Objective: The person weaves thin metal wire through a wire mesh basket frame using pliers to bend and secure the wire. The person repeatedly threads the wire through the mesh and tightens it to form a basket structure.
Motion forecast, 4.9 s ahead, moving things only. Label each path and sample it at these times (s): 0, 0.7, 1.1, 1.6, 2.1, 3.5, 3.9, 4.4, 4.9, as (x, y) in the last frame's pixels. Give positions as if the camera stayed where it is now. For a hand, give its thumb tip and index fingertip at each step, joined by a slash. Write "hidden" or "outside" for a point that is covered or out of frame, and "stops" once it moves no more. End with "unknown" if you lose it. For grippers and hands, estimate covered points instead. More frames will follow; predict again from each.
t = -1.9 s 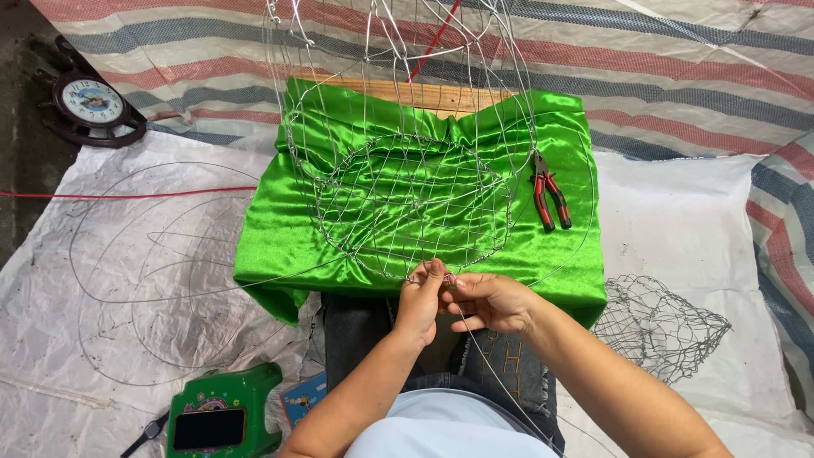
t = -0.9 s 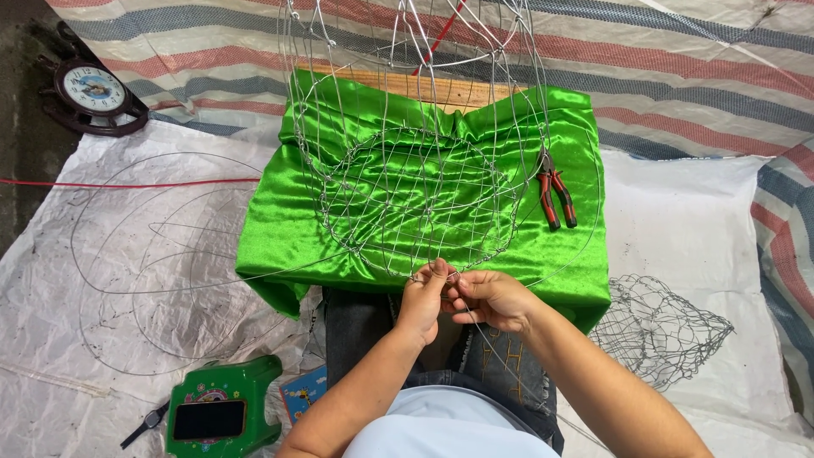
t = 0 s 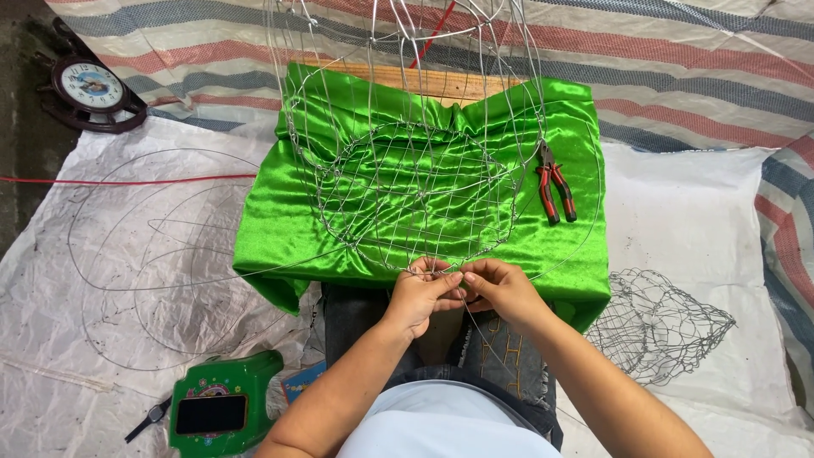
long thin metal wire strand: (490, 349) (475, 351) (469, 349) (475, 348) (477, 352) (471, 358) stops
left hand: (461, 272)/(448, 268) (458, 287)/(443, 271) (451, 288)/(438, 276) (458, 285)/(438, 273) (468, 291)/(445, 279) (460, 291)/(447, 276) (444, 273)/(448, 283) (440, 269)/(446, 277) (452, 278)/(452, 286)
right hand: (465, 275)/(462, 270) (451, 275)/(449, 269) (443, 271)/(443, 266) (460, 279)/(451, 285) (456, 264)/(461, 281) (448, 268)/(444, 264) (447, 266)/(445, 267) (469, 270)/(456, 268) (447, 266)/(463, 286)

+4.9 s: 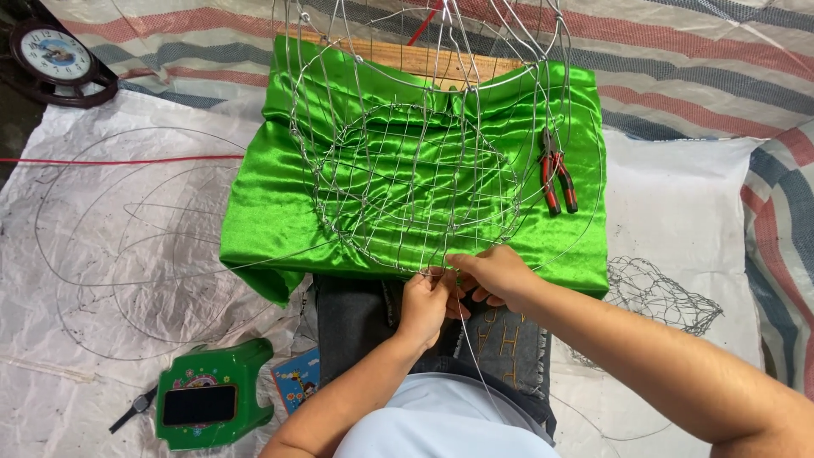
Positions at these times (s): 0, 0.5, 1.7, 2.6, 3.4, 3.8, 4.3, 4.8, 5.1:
long thin metal wire strand: (472, 354) (476, 355) (464, 345) (471, 334) (566, 310) (570, 262) (560, 247) (561, 243) (513, 218)
left hand: (452, 269)/(452, 277) (447, 265)/(454, 271) (436, 256)/(440, 266) (450, 254)/(451, 262) (448, 248)/(447, 258) (441, 254)/(442, 264) (444, 249)/(444, 258) (425, 252)/(437, 248) (424, 255)/(436, 255)
right hand: (449, 257)/(464, 277) (456, 261)/(466, 273) (449, 264)/(442, 259) (462, 335)/(463, 299) (498, 283)/(477, 264) (490, 270)/(478, 265) (479, 265)/(477, 267) (483, 260)/(482, 262) (478, 254)/(483, 260)

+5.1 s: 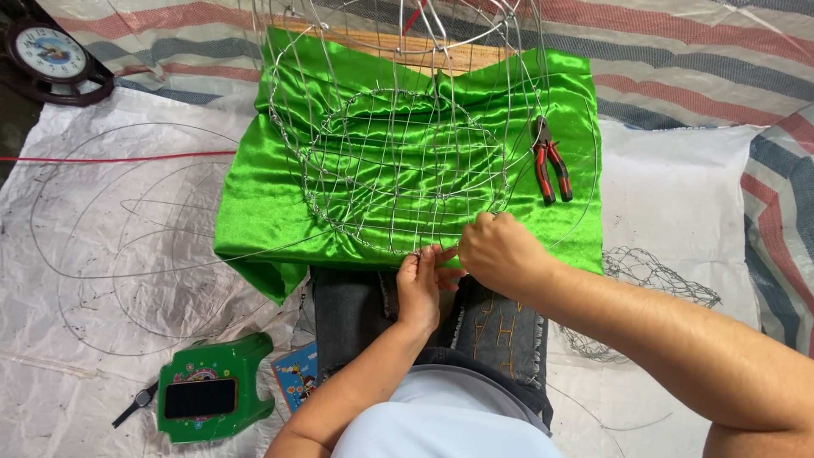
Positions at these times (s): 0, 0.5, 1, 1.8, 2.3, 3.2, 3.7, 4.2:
large wire mesh basket frame: (407, 118) (401, 110) (414, 78) (446, 78) stops
long thin metal wire strand: (515, 210) (488, 137) (476, 111) (486, 139) (519, 137) (564, 358) (514, 294) (535, 254)
left hand: (425, 248)/(437, 249) (420, 251)/(435, 253) (426, 245)/(437, 248) (474, 233)/(460, 202) (476, 196)/(486, 181) (507, 335)/(504, 328) (511, 375)/(493, 350) (508, 344)/(497, 333)
right hand: (480, 247)/(485, 252) (482, 194)/(479, 202) (466, 180)/(440, 170) (493, 144)/(488, 104) (562, 118)/(531, 93) (623, 371)/(666, 356) (483, 276)/(486, 243) (513, 251)/(554, 203)

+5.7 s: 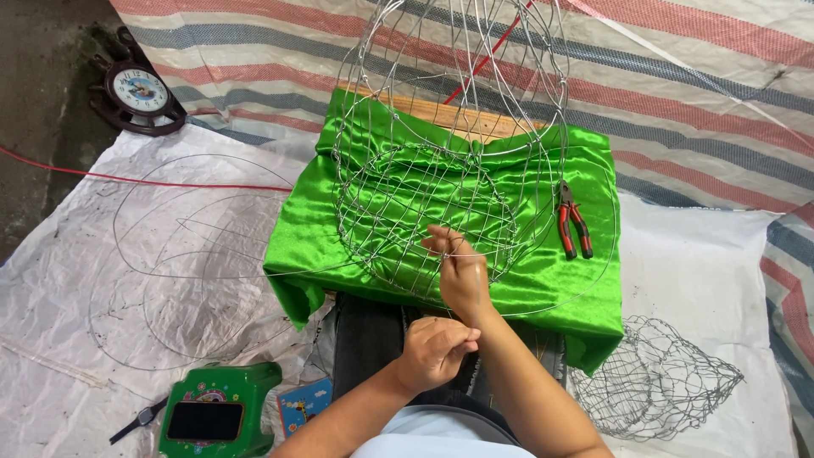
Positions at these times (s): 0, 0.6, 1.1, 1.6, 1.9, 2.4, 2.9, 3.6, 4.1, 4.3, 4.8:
large wire mesh basket frame: (445, 144) (451, 155) (447, 152) (449, 159) (448, 163) (447, 158) (449, 154) (446, 149) stops
long thin metal wire strand: (458, 261) (467, 292) (484, 314) (530, 378) (539, 366) (565, 153) (538, 237) (483, 253) (482, 251) (480, 251) (502, 169)
left hand: (474, 343)/(477, 334) (475, 338)/(477, 328) (480, 275)/(484, 276) (480, 261)/(466, 247) (472, 265)/(483, 247) (479, 275)/(488, 264) (485, 269)/(488, 267) (479, 266)/(492, 274) (476, 265)/(491, 267) (478, 263)/(497, 257) (487, 261)/(502, 258)
right hand: (444, 241)/(433, 228) (468, 271)/(459, 258) (506, 344)/(489, 318) (581, 424)/(561, 397) (594, 392)/(585, 378) (598, 139)/(571, 134) (548, 225)/(549, 233) (477, 273)/(484, 263) (473, 252)/(487, 262) (473, 254)/(475, 256) (493, 182)/(487, 155)

